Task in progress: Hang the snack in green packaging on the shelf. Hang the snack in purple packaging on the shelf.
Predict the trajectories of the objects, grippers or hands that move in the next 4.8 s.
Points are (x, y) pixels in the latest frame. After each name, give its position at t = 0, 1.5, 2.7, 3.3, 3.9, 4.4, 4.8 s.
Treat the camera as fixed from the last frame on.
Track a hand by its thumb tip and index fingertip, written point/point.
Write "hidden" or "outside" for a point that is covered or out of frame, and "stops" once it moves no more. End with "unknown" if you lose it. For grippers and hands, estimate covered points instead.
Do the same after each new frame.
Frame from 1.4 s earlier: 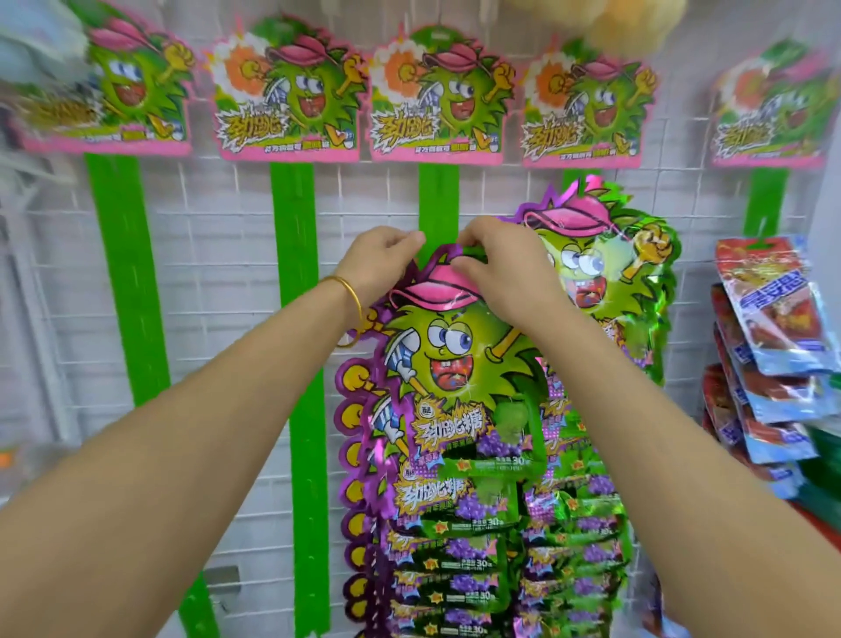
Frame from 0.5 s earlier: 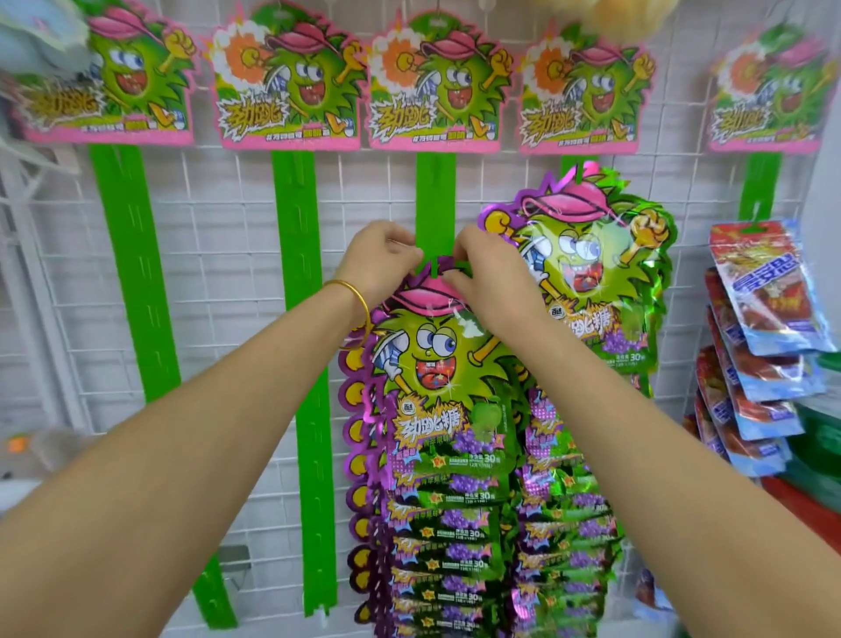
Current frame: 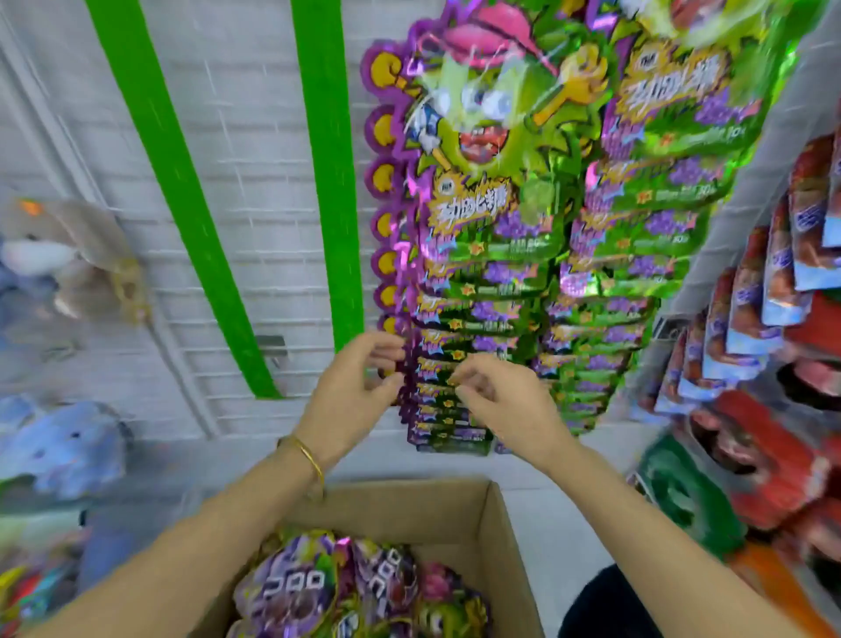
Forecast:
purple grape gummy pouch: (386, 579) (406, 593) (353, 472) (343, 421) (332, 421) stops
left hand: (398, 374)/(406, 343) (310, 539)/(316, 514) (323, 394)/(313, 379) (355, 341)/(332, 357) (352, 342)/(335, 361) stops
right hand: (459, 385)/(454, 378) (419, 585)/(426, 575) (367, 427)/(365, 432) (359, 362)/(361, 380) (365, 361)/(379, 388) (358, 357)/(377, 389) (366, 362)/(377, 391)

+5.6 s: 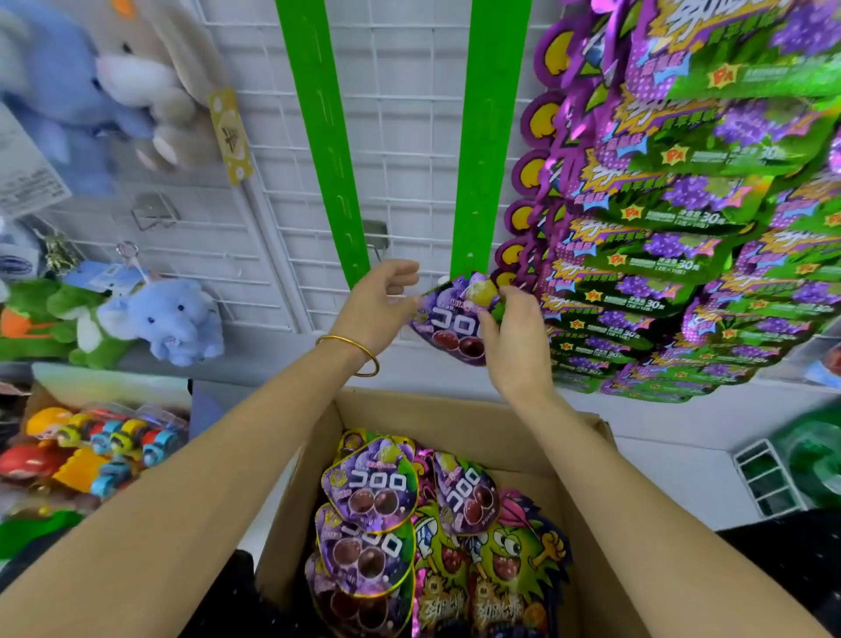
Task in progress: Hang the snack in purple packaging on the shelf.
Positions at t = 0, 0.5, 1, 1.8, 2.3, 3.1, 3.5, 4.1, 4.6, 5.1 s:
purple grape gummy pouch: (456, 320) (456, 338) stops
purple grape gummy pouch: (372, 483) (372, 483) (368, 480) (486, 376) (483, 289) (477, 306) (459, 311) stops
purple grape gummy pouch: (364, 547) (364, 547) (364, 547) (364, 547) (364, 547) (364, 547) (364, 547) (361, 540) (429, 436) (486, 279)
left hand: (418, 295)/(416, 265) (348, 367)/(348, 342) (359, 365)/(363, 343) (447, 230)/(426, 210) (486, 195)/(465, 222) (481, 204)/(474, 234) (386, 326)/(394, 306) (366, 368)/(374, 359) (427, 392)/(425, 393) (491, 153)/(485, 166)
right hand: (486, 308)/(499, 286) (418, 467)/(428, 446) (392, 476)/(400, 473) (508, 323)/(503, 342) (503, 228)/(513, 252) (502, 239)/(508, 275) (482, 371)/(491, 347) (386, 536)/(408, 536) (454, 405)/(455, 400) (509, 209)/(508, 245)

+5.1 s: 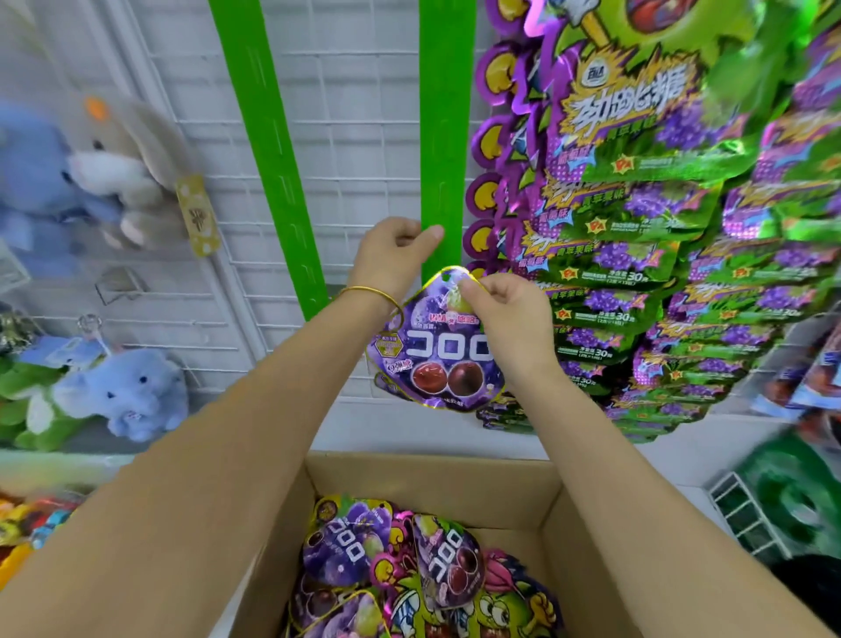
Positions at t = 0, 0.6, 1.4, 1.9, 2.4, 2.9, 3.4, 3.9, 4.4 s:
purple grape gummy pouch: (439, 345) (436, 320) (425, 337) stops
purple grape gummy pouch: (449, 560) (449, 560) (442, 556) (456, 544) (429, 504) (435, 422) (451, 264) (440, 280) (440, 275)
left hand: (440, 227)/(436, 237) (443, 209)/(431, 236) (348, 449)/(356, 431) (366, 454)/(374, 446) (401, 496)/(404, 490) (426, 362)/(422, 373) (446, 154)/(429, 178) (439, 151)/(438, 170) (437, 154)/(436, 167)
right hand: (460, 275)/(463, 307) (460, 246)/(479, 290) (452, 561)/(466, 563) (457, 547)/(455, 557) (432, 544)/(436, 526) (456, 365)/(457, 381) (476, 182)/(484, 164) (461, 201)/(461, 195) (464, 195)/(464, 189)

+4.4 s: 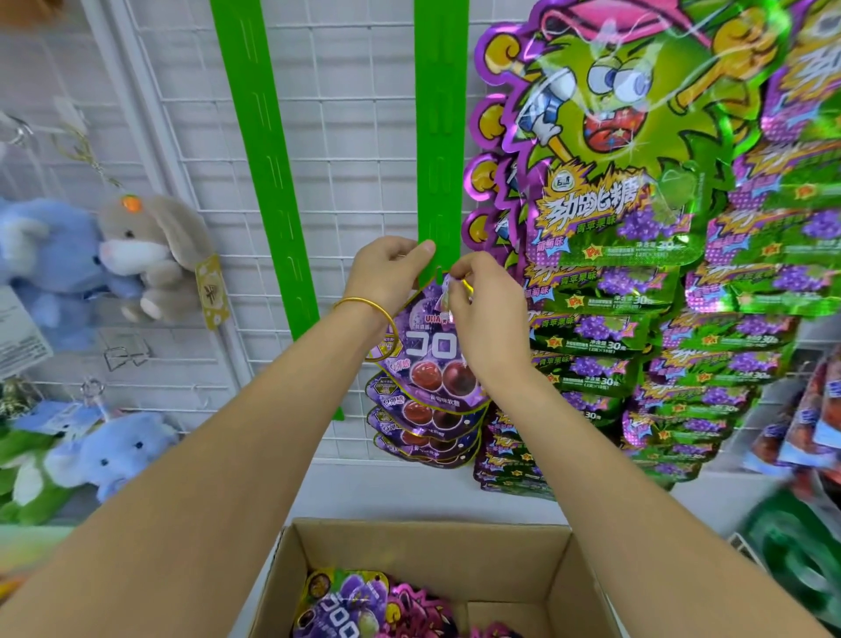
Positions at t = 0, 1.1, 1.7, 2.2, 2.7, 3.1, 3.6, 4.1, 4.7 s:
purple grape gummy pouch: (435, 346) (424, 378) stops
purple grape gummy pouch: hidden outside (396, 566) (454, 323) (439, 287) (437, 285) (437, 314) (429, 333) (429, 333)
purple pouch with grape cluster picture: (342, 608) (342, 608) (342, 608) (342, 608) (342, 608) (342, 608) (342, 608) (342, 608) (330, 623)
left hand: (431, 240)/(430, 250) (308, 474)/(313, 459) (405, 515)/(378, 532) (437, 178)/(433, 190) (443, 166)/(430, 193) (442, 167)/(433, 193) (419, 254)/(421, 246) (316, 411)/(322, 382) (293, 463)/(290, 446)
right hand: (455, 274)/(455, 269) outside (415, 501)/(420, 498) (474, 246)/(477, 255) (453, 208)/(477, 250) (459, 200)/(484, 244) (454, 234)/(466, 261) (456, 463)/(436, 441) outside/(335, 611)

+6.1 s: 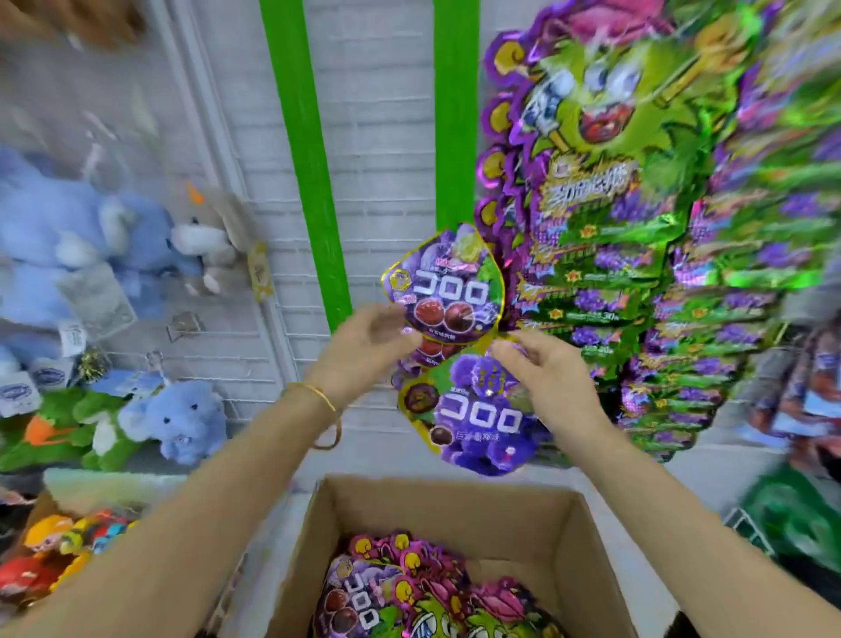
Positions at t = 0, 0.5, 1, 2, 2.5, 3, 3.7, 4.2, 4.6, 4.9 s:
purple pouch with grape cluster picture: (474, 412) (462, 232) (459, 221) (449, 245) (454, 257) stops
purple grape gummy pouch: (352, 599) (352, 599) (352, 599) (352, 599) (352, 599) (345, 599) (370, 517) (424, 496) (468, 355) (488, 222)
left hand: (416, 339)/(410, 312) (455, 123)/(451, 140) (452, 126)/(459, 136) (446, 131)/(439, 150) (357, 415)/(358, 388) (330, 439)/(332, 426) (338, 464)/(328, 497) (402, 480)/(404, 460) (413, 256)/(395, 227) (449, 85)/(450, 104)
right hand: (491, 345)/(498, 361) (469, 152)/(482, 134) (463, 145)/(476, 128) (456, 179)/(471, 170) (421, 434)/(419, 416) outside/(350, 595) (393, 515)/(390, 509) (466, 470)/(471, 449) (481, 302)/(483, 324) (497, 151)/(497, 130)

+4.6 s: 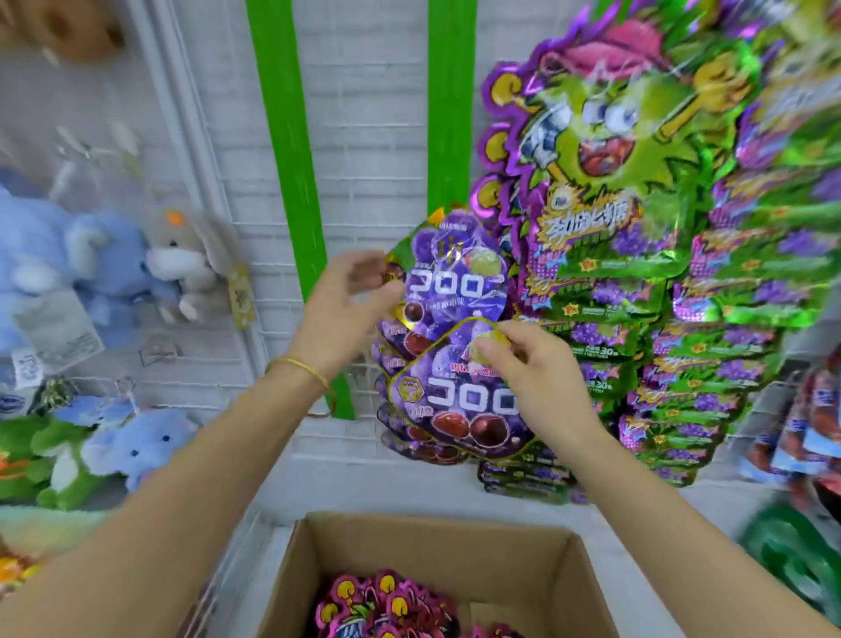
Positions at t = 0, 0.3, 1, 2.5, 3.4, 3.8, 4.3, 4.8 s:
purple grape gummy pouch: (463, 393) (487, 244) (446, 199) hidden (441, 246) stops
purple grape gummy pouch: hidden hidden hidden outside (366, 556) (465, 432) (492, 143) (459, 124)
left hand: (405, 287)/(387, 255) (445, 112)/(446, 132) (450, 99)/(435, 110) (309, 502)/(300, 478) (352, 528)/(360, 514) (395, 388)/(399, 368) (449, 38)/(450, 58) (452, 35)/(446, 41)
right hand: (476, 337)/(478, 360) (495, 181)/(495, 160) (463, 134)/(465, 117) outside (422, 533)/(419, 498) (487, 373)/(492, 397) (497, 88)/(492, 64) (474, 61)/(461, 42)

